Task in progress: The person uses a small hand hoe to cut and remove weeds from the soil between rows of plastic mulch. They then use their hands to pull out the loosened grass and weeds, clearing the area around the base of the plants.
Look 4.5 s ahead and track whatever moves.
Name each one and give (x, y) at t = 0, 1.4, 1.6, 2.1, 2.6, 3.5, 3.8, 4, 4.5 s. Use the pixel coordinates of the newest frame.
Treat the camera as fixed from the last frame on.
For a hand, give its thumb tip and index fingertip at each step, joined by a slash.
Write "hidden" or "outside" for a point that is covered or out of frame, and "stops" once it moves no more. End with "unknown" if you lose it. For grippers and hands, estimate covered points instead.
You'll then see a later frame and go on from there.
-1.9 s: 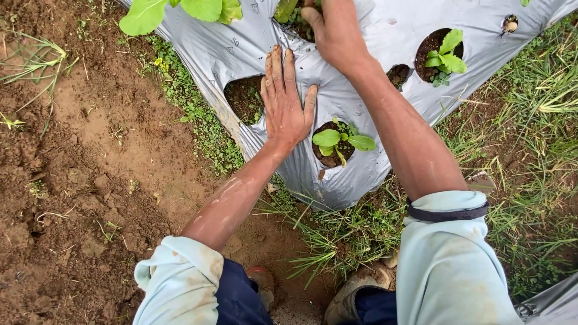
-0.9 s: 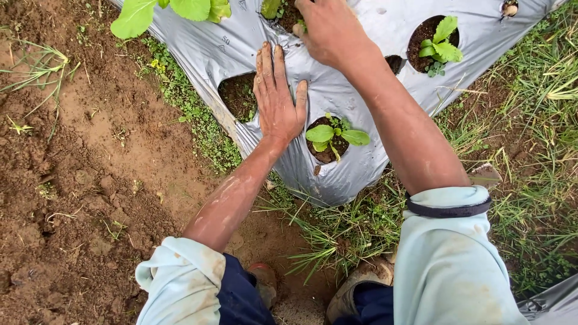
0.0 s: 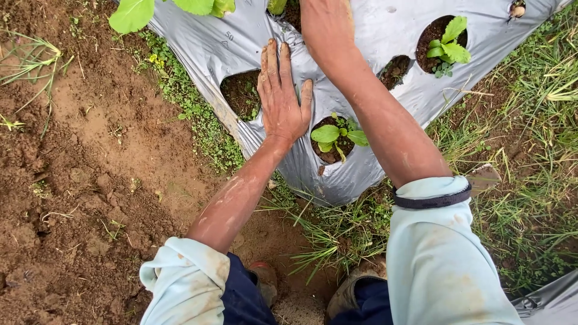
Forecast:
small leafy weed with soil: hidden hidden hidden hidden hidden (354, 125) (407, 109) (423, 129) hidden
left hand: (307, 80)/(281, 47) (305, 82)/(280, 51) (305, 81)/(281, 51) (304, 80)/(280, 52) (303, 76)/(280, 51) (224, 112)/(217, 91) (223, 106)/(227, 96) (246, 105)/(243, 98) (232, 102)/(228, 107)
right hand: (327, 12)/(306, 1) (436, 69)/(441, 67) (451, 72)/(449, 71) (435, 70)/(446, 65) (548, 63)/(566, 58) (351, 132)/(350, 122) (399, 109)/(398, 106) (422, 130)/(419, 133) (318, 202)/(313, 190)

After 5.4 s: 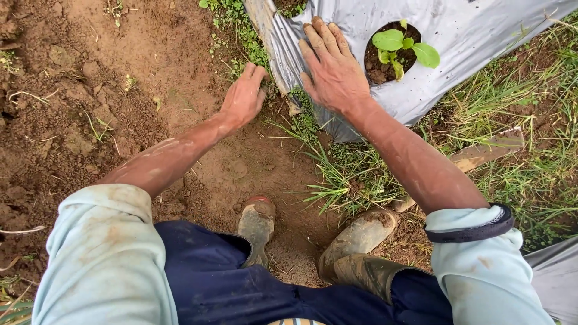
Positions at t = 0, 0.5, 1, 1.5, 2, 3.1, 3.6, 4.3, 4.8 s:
left hand: (259, 90)/(266, 80) (249, 93)/(266, 92) (249, 92)/(266, 73) (306, 109)/(294, 97) (298, 142)/(301, 131) (243, 91)/(248, 85) (259, 85)/(243, 53) (251, 88)/(246, 79) (258, 55)/(244, 30)

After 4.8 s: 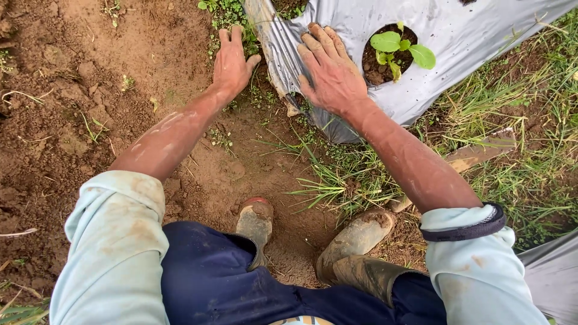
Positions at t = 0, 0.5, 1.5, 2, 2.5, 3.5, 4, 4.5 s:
handful of green weeds: hidden hidden hidden hidden hidden outside outside (207, 4)
left hand: (256, 56)/(242, 31) (244, 11)/(223, 4) unknown

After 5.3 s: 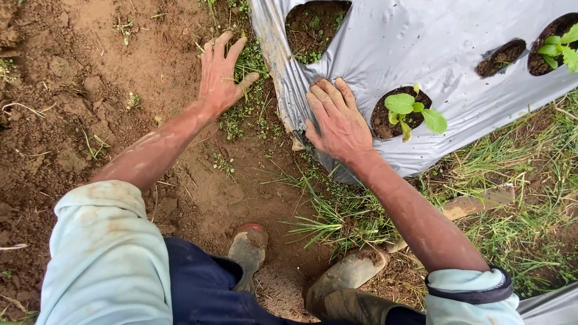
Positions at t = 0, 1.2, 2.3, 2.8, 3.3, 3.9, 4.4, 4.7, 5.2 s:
cleaver-like hand hoe with wooden handle: (453, 209) (453, 209) (453, 209) (453, 209) (453, 209) (453, 209) (453, 209) (451, 221) (485, 242)
handful of green weeds: (250, 61) (216, 44) (265, 131) (288, 188) (309, 195) (362, 225) hidden hidden hidden
grass clump with muddy roots: (470, 164) (470, 164) (470, 164) (470, 164) (468, 168) (447, 216) (484, 205) stops
left hand: (255, 69)/(246, 40) (218, 45)/(222, 41) (252, 132)/(268, 124) (288, 190)/(298, 187) (319, 203)/(318, 194) (374, 231)/(374, 224) (453, 230)/(468, 210) (427, 204)/(452, 187) (438, 190)/(453, 176)
right hand: (304, 122)/(309, 93) (304, 123)/(309, 94) (363, 211)/(352, 193) (442, 166)/(486, 164) (445, 176)/(447, 175) (461, 231)/(470, 225) (419, 237)/(422, 241) (440, 237)/(425, 233) (479, 252)/(471, 248)

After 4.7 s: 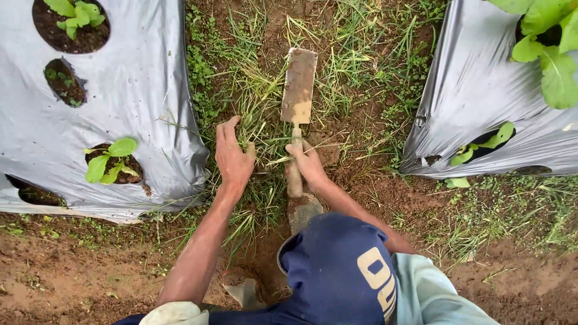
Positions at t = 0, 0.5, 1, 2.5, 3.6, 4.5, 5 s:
cleaver-like hand hoe with wooden handle: (296, 117) (347, 86) (376, 63) (328, 91) (310, 90) outside outside
left hand: (248, 146)/(238, 119) (248, 124)/(235, 108) (254, 120)/(237, 108) (258, 123)/(237, 107) (261, 124)/(238, 108) (265, 122)/(243, 107) (266, 123)/(243, 107)
right hand: (288, 148)/(291, 150) (336, 109)/(339, 107) (361, 82)/(361, 84) (323, 126)/(324, 127) (305, 125)/(306, 122) (370, 2)/(356, 12) (358, 8)/(352, 16)

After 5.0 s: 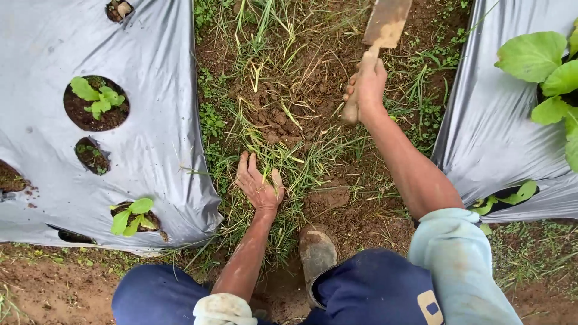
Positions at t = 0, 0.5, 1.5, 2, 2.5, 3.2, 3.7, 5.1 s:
cleaver-like hand hoe with wooden handle: (380, 41) (395, 12) (302, 61) (296, 31) outside (262, 7) (329, 3) outside
long grass tuft with pale base: hidden hidden hidden hidden outside (244, 69) (294, 126) (294, 126)
right hand: (366, 57)/(359, 65) (378, 32)/(370, 40) (311, 72)/(311, 87) (307, 38)/(303, 51) (297, 23)/(295, 33) (275, 31)/(277, 34) (330, 32)/(326, 42) (347, 8)/(343, 23)

